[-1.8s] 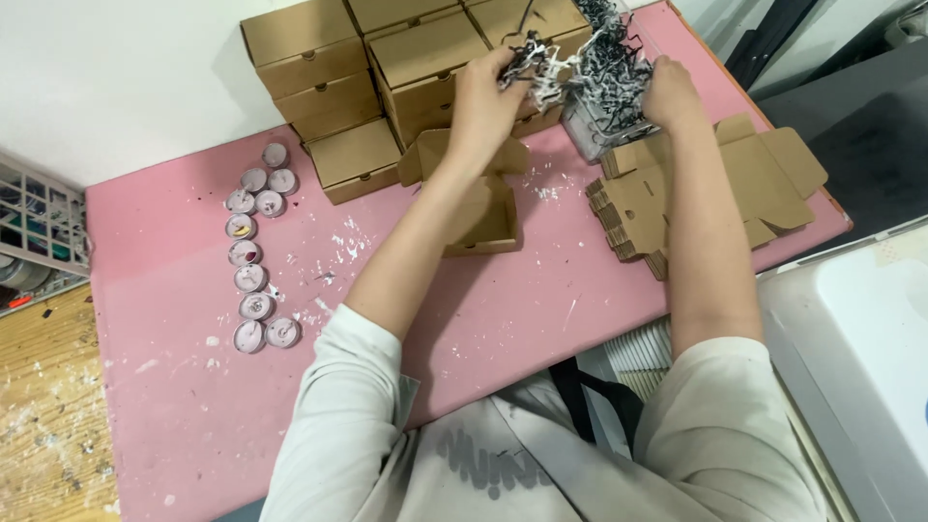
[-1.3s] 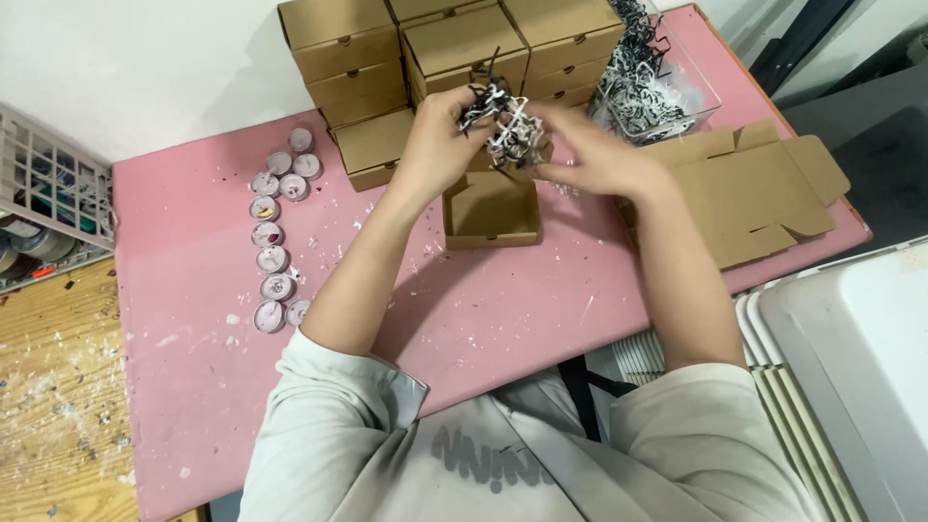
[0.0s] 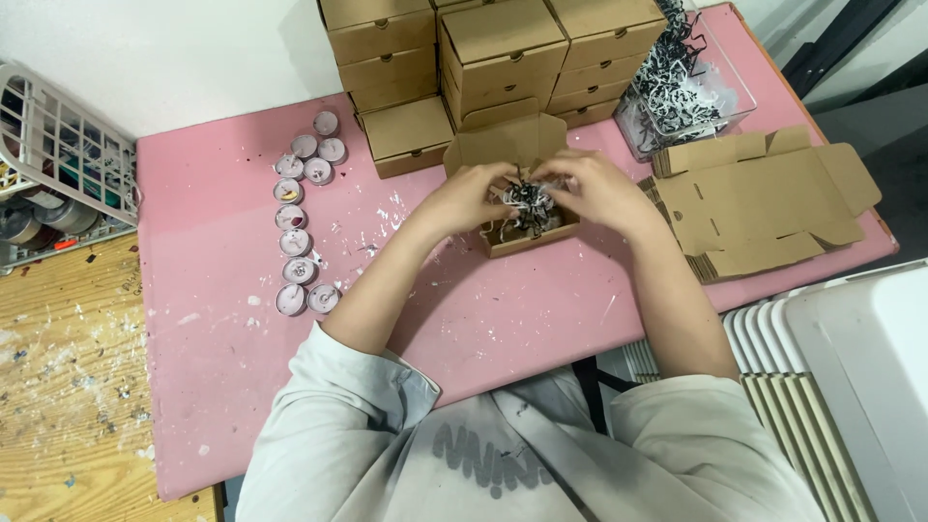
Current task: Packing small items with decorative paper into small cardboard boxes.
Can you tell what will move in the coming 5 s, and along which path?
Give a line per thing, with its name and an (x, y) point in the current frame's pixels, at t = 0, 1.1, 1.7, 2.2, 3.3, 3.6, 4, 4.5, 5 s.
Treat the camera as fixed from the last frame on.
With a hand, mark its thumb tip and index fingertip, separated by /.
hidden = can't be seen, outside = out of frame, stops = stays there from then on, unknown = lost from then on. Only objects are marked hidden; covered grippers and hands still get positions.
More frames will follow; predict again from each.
small brown cardboard box: (519, 196) (538, 197) (528, 204) (522, 202) (514, 193) (515, 193) (514, 196) (521, 201) (507, 213)
bunch of black and white shredded paper: (528, 206) (538, 221) (530, 231) (520, 225) (534, 223) (535, 223) (533, 223) (529, 217) (505, 226)
small clear plastic bag: hidden hidden hidden hidden hidden (647, 111) (662, 99) (660, 99) (536, 144)
left hand: (517, 215)/(520, 177) (498, 214)/(491, 219) (516, 204)/(503, 206) (485, 219)/(478, 228) (536, 244)/(527, 235) (535, 245)/(525, 234) (533, 244)/(519, 230) (544, 210)/(531, 167) (512, 155)/(512, 125)
right hand: (547, 195)/(534, 177) (548, 196)/(543, 187) (566, 206)/(572, 178) (558, 203)/(562, 187) (646, 138)/(668, 119) (657, 111)/(675, 104) (678, 83)/(689, 74) (695, 93)/(696, 73) (565, 136)/(566, 139)

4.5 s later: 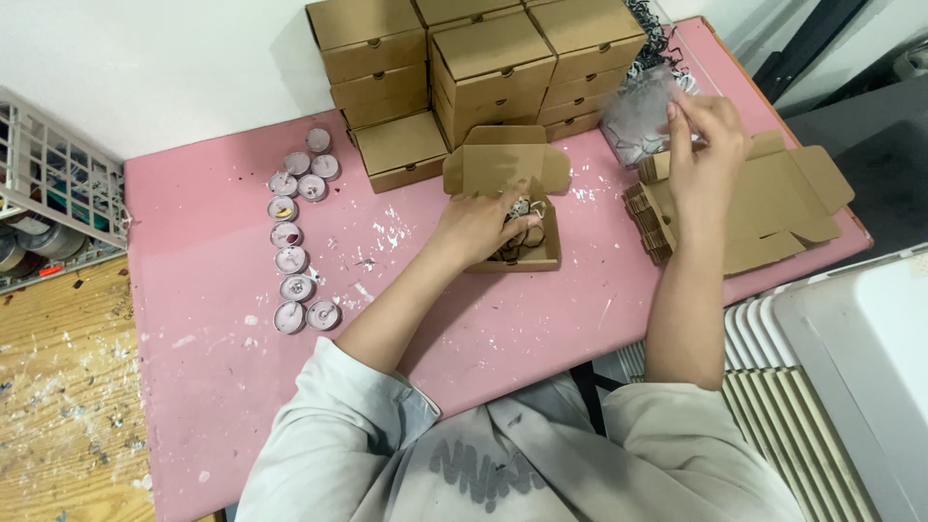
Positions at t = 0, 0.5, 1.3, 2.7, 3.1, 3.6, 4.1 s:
bunch of black and white shredded paper: (522, 229) (496, 238) stops
small clear plastic bag: (642, 113) (525, 159) (471, 211) (348, 147) (340, 139) (439, 235) (473, 253)
lilac tealight candle: (323, 315) (323, 315) (323, 315) (323, 315) (350, 295) (477, 176) (476, 197)
left hand: (536, 222)/(521, 180) (504, 170)/(502, 141) (470, 185)/(462, 147) (321, 155)/(306, 152) (323, 149)/(310, 147) (419, 212)/(417, 210) (467, 240)/(472, 230)
right hand: (675, 107)/(675, 88) (554, 150)/(554, 153) (499, 212)/(506, 161) (376, 334)/(359, 282) (360, 315)/(348, 282) (486, 198)/(484, 152) (498, 209)/(488, 178)

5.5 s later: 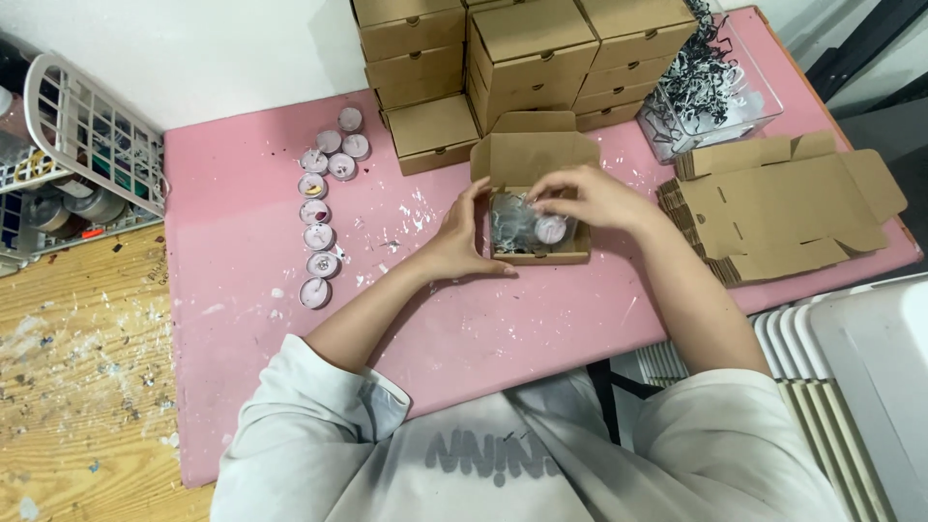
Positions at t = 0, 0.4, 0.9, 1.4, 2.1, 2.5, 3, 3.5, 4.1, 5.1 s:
small brown cardboard box: (538, 203) (539, 202) (542, 200) (532, 198) (516, 196) (514, 196) (512, 196) (509, 200) (439, 119) (427, 104)
bunch of black and white shredded paper: (519, 223) (519, 223) (519, 223) (521, 201) (495, 204) hidden hidden hidden hidden hidden
small clear plastic bag: (522, 223) (522, 226) (529, 228) (524, 211) (506, 205) hidden hidden hidden hidden hidden
lilac tealight candle: (550, 228) (552, 233) (554, 234) (545, 214) (524, 203) hidden hidden hidden hidden hidden
left hand: (512, 277)/(481, 177) (514, 273)/(488, 182) (512, 272)/(499, 191) (514, 246)/(470, 172) (501, 230)/(465, 166) (492, 209)/(478, 170) (491, 211)/(479, 179) (502, 244)/(480, 174) (442, 162)/(383, 97) (641, 224)/(654, 197)
right hand: (541, 208)/(530, 197) (533, 227)/(528, 197) (578, 196)/(578, 192) (573, 187)/(595, 153) (555, 208)/(566, 174) (538, 217)/(543, 175) (544, 206)/(540, 180) (545, 205)/(534, 187) (591, 65)/(611, 8) (685, 192)/(696, 193)

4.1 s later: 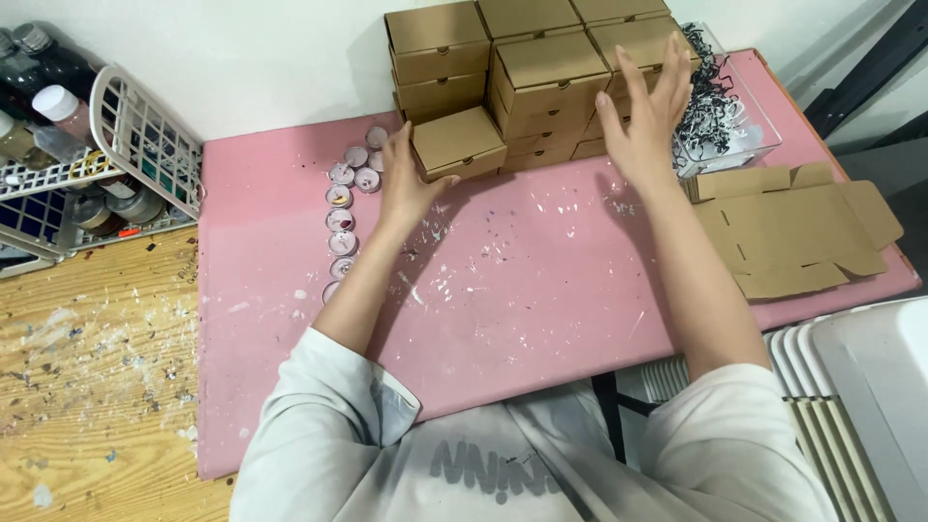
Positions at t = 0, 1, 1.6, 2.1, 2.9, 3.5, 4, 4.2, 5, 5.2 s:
small brown cardboard box: (790, 232) (799, 227) (703, 140) (535, 217) (518, 224) (518, 227) (515, 233) (514, 231) (510, 220) (526, 222)
left hand: (457, 182)/(406, 121) (646, 246)/(659, 222) (640, 242)/(663, 215) (488, 293)/(475, 193) (496, 257)/(482, 204) (493, 255)/(479, 199) (482, 332)/(498, 219) (497, 314)/(495, 222) (500, 268)/(491, 262) (504, 280)/(497, 268)
right hand: (600, 98)/(620, 48) (689, 218)/(699, 221) (652, 226)/(667, 214) (513, 307)/(509, 293) (565, 214)/(561, 193) (550, 284)/(545, 185) (526, 276)/(531, 209) (527, 258)/(531, 209) (528, 269)/(542, 261) (603, 183)/(602, 178)

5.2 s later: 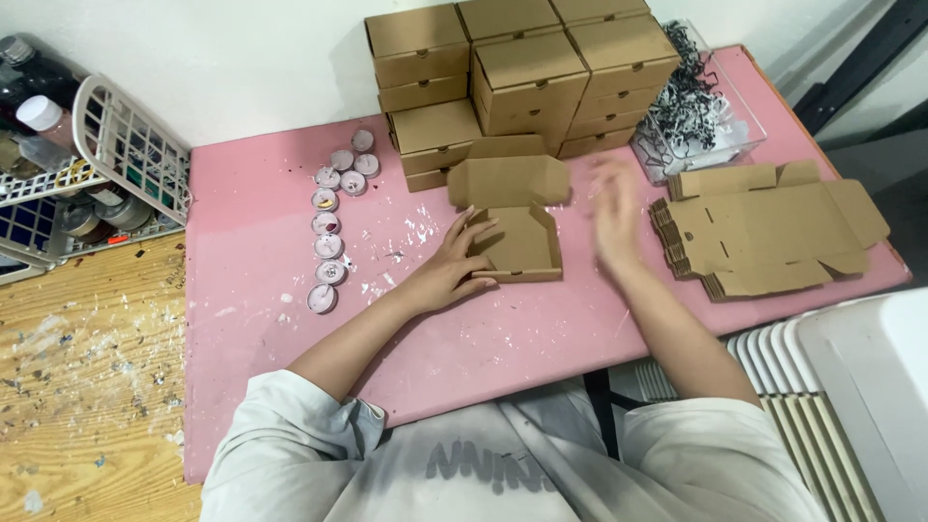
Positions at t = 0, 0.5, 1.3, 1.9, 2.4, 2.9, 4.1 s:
small brown cardboard box: (515, 229) (537, 232) (537, 232) (537, 232) (537, 232) (512, 223) (526, 221)
bunch of black and white shredded paper: hidden hidden (693, 79) (570, 166) (567, 209) (522, 238) (532, 235)
left hand: (494, 287)/(487, 276) (548, 238)/(546, 207) (658, 97)/(663, 70) (535, 181)/(545, 168) (548, 246)/(545, 204) (488, 242)/(484, 200) (514, 266)/(508, 237)
right hand: (593, 187)/(592, 182) (709, 105)/(705, 104) (666, 138)/(668, 127) (623, 136)/(629, 80) (582, 199)/(572, 184) (547, 248)/(533, 223) (561, 225)/(559, 195)

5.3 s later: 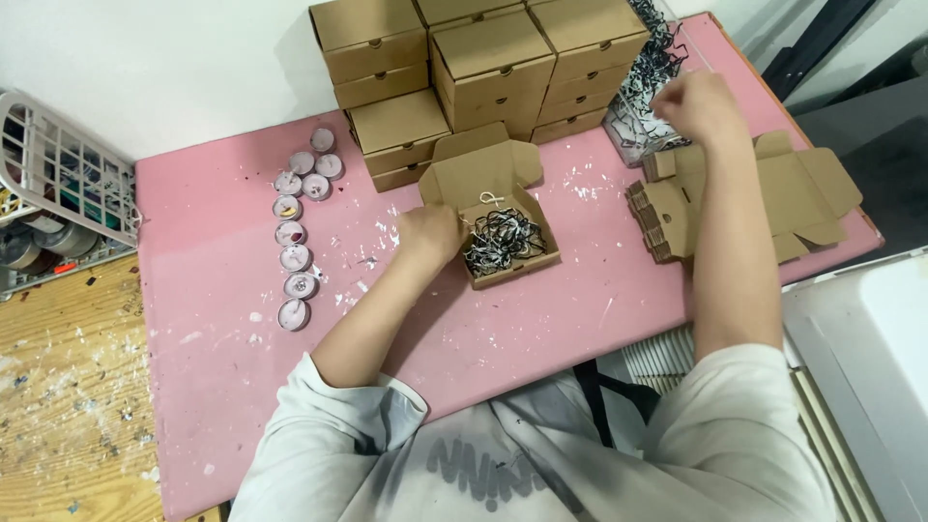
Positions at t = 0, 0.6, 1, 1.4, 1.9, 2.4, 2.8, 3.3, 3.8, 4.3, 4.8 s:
small clear plastic bag: hidden (636, 103) (648, 91) (660, 87) (638, 97) (572, 117) (509, 161) (486, 213) (474, 227) (483, 225) (481, 207)
left hand: (466, 229)/(443, 232) (454, 215)/(440, 218) (473, 215)/(443, 207) (546, 189)/(520, 146) (629, 102)/(630, 67) (551, 121)/(553, 115) (490, 168)/(491, 166) (479, 192)/(467, 133) (471, 193)/(460, 183) (475, 206)/(476, 184) (476, 206)/(468, 185)
right hand: (654, 106)/(652, 100) (633, 104)/(646, 92) (660, 91)/(662, 92) (677, 84)/(687, 61) (667, 90)/(666, 78) (656, 86)/(664, 79) (561, 160)/(543, 146) (498, 206)/(506, 205) (502, 210)/(498, 180) (504, 211)/(518, 180) (497, 226)/(504, 204)

